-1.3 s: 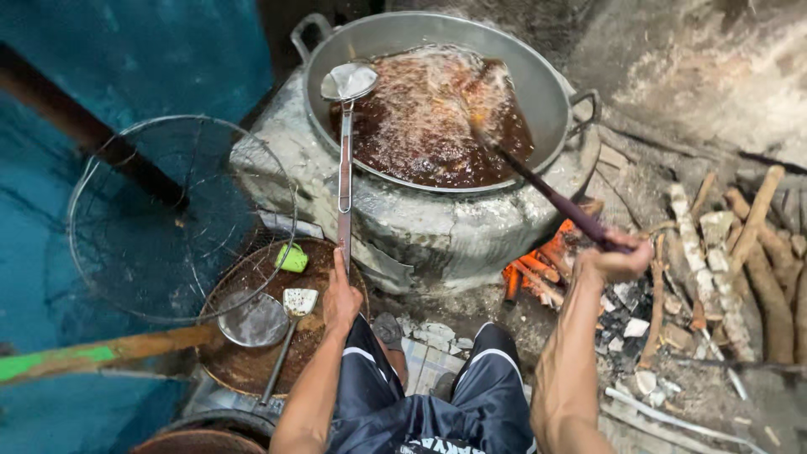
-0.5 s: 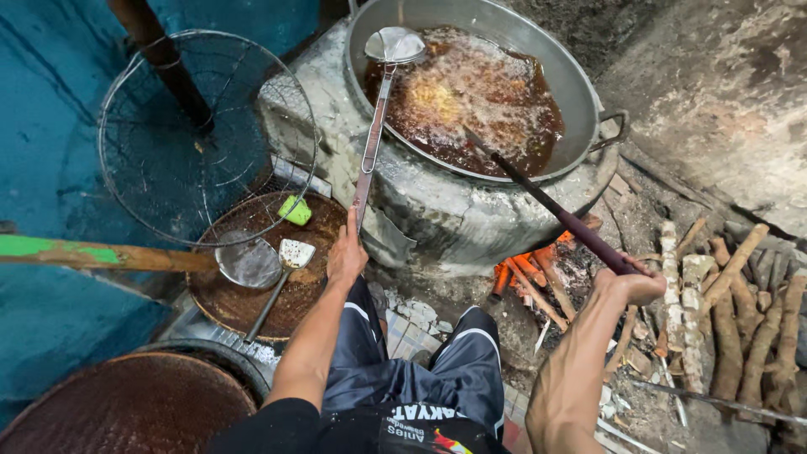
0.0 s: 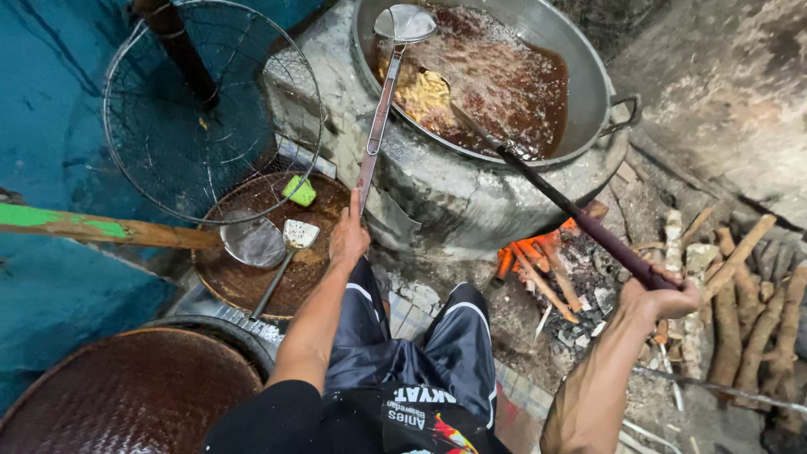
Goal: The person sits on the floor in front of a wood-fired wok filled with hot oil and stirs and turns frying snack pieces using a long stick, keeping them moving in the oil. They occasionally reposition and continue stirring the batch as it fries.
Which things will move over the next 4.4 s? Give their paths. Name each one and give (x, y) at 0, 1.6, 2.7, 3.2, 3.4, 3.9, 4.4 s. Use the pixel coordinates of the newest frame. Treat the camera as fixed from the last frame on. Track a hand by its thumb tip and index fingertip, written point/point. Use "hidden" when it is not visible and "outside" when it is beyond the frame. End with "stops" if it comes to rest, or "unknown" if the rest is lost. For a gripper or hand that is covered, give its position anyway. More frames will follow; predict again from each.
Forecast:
long spatula with maroon handle: (555, 197) (599, 202) (488, 84) (532, 111) (538, 139) (560, 193) (604, 228)
long-handled metal mesh skimmer: (381, 116) (386, 109) (390, 97) (393, 97) (392, 98) (402, 114) (415, 125)
left hand: (363, 225)/(354, 175) (360, 226)/(355, 176) (364, 226)/(355, 175) (366, 222)/(359, 170) (369, 221)/(361, 169) (370, 232)/(368, 178) (379, 243)/(381, 191)
right hand: (705, 276)/(688, 280) outside/(781, 308) (502, 131)/(500, 136) (563, 153)/(552, 161) (577, 190)/(565, 197) (612, 268)/(599, 276) (742, 363)/(715, 330)

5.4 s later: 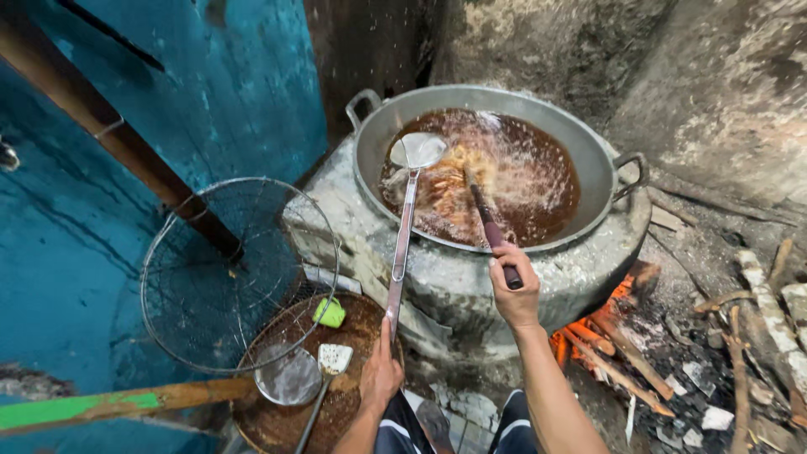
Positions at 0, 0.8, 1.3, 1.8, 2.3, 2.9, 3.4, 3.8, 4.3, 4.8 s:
long spatula with maroon handle: (485, 216) (530, 262) (580, 318) (570, 286) (530, 237) (512, 218) (564, 254) (596, 275) (548, 246) (524, 211)
long-handled metal mesh skimmer: (405, 230) (404, 236) (405, 246) (409, 233) stops
right hand: (494, 260)/(500, 259) (573, 357)/(559, 340) outside/(659, 415) (674, 387)/(650, 346) (579, 300)/(572, 280) (540, 263)/(535, 249) (614, 346)/(600, 329) (661, 400)/(640, 374) (549, 331)/(548, 312) (526, 269)/(524, 258)

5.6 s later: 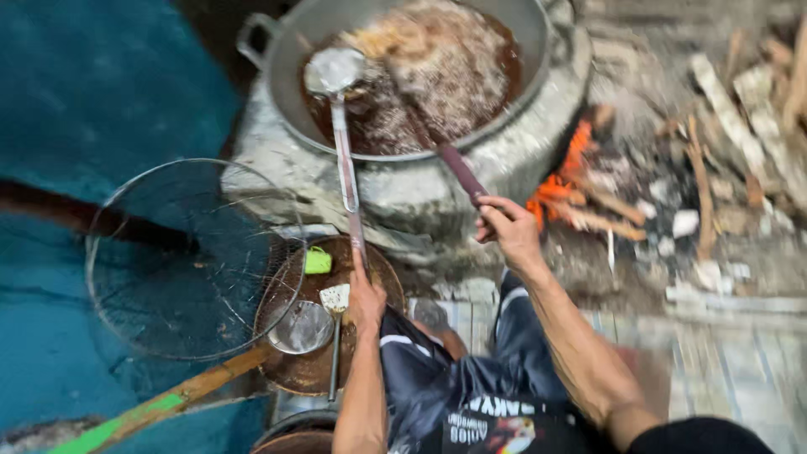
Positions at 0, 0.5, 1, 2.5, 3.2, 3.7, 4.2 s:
long spatula with maroon handle: (439, 141) (449, 202) (468, 191) (431, 132) (499, 176) (479, 160) (439, 119)
right hand: (486, 206)/(478, 198) (555, 300)/(542, 279) (604, 318)/(589, 274) (472, 192)/(470, 182) (639, 296)/(620, 267) (567, 238)/(553, 218) (483, 176)/(480, 163)

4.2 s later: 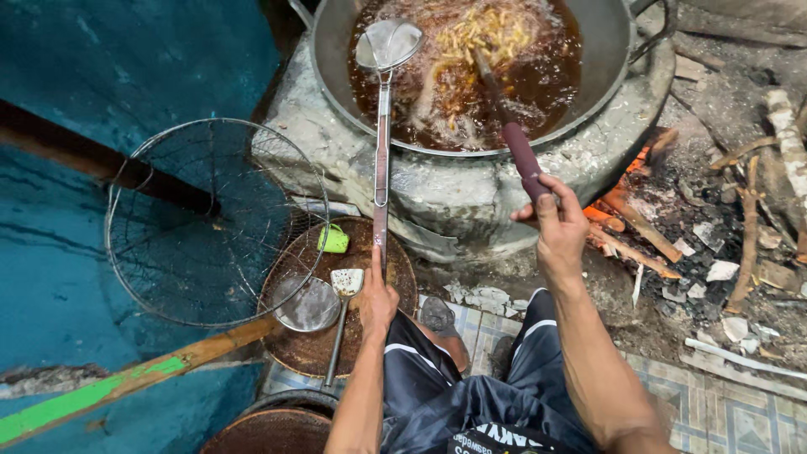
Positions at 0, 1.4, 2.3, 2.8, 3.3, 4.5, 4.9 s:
long spatula with maroon handle: (508, 122) (541, 196) (585, 179) (519, 136) (486, 106) (545, 221) (535, 201)
long-handled metal mesh skimmer: (382, 139) (378, 145) (375, 141) (373, 135) (371, 134) (365, 145) (363, 145)
right hand: (545, 195)/(542, 178) (638, 322)/(627, 300) (792, 289)/(722, 258) (617, 202)/(591, 184) (526, 174)/(519, 162) (693, 412)/(637, 368) (698, 314)/(646, 279)

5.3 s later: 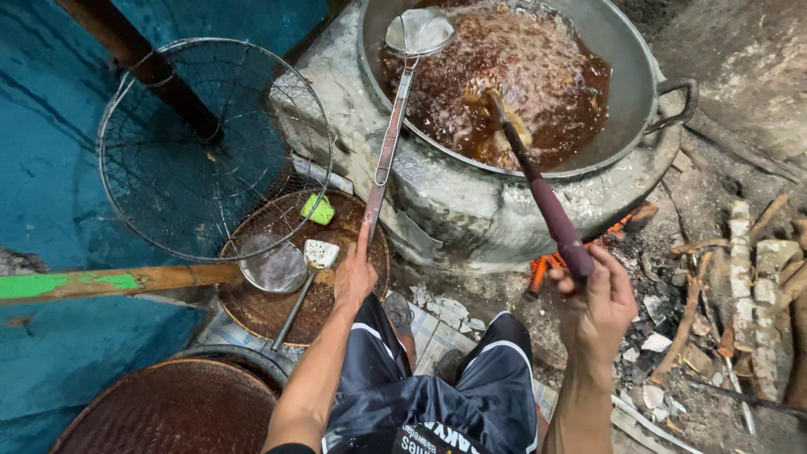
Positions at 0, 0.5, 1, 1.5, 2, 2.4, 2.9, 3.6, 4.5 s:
long spatula with maroon handle: (533, 177) (529, 125) (521, 159) (542, 220) (582, 249) (544, 196) (492, 131) (549, 94) (676, 131)
long-handled metal mesh skimmer: (392, 125) (393, 121) (393, 118) (388, 129) (388, 128) (389, 127) (389, 125) (395, 118) (405, 137)
right hand: (603, 269)/(593, 250) (571, 192)/(562, 178) (542, 249)/(550, 231) (616, 356)/(626, 331) (744, 400)/(728, 379) (646, 286)/(639, 276) (521, 196)/(530, 191) (598, 118)/(589, 127) outside

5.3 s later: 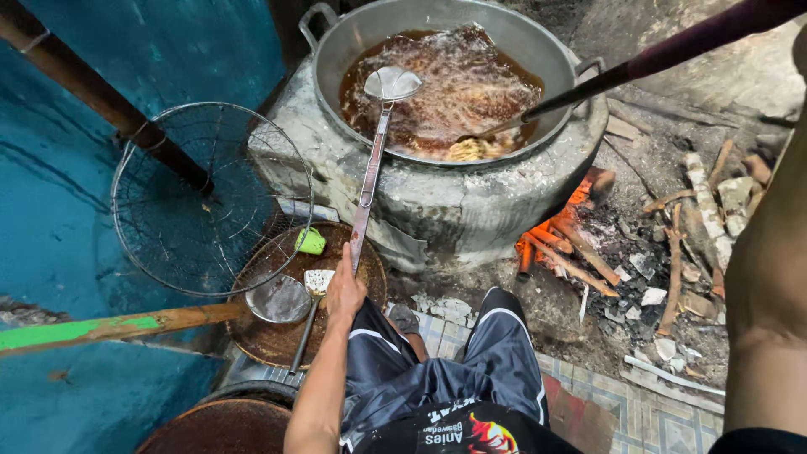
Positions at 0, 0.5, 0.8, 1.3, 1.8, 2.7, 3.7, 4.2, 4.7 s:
long spatula with maroon handle: (605, 81) (539, 85) (513, 82) (479, 79) (464, 103) (482, 205) (482, 140) (466, 132) (463, 136)
long-handled metal mesh skimmer: (375, 160) (375, 153) (378, 149) (374, 149) (373, 151) (372, 169) (380, 145) stops
left hand: (360, 272)/(345, 226) (361, 275)/(353, 231) (365, 276)/(355, 232) (363, 273)/(353, 229) (367, 267)/(357, 222) (369, 272)/(357, 226) (374, 271)/(364, 230) (372, 278)/(362, 239) (376, 269)/(365, 229)
right hand: outside (669, 5)/(680, 7) (585, 31)/(594, 38) (522, 49)/(525, 62) (486, 123)/(485, 122) (537, 271)/(540, 279) (523, 189)/(530, 197) (485, 191)/(487, 199) (471, 191)/(473, 195)

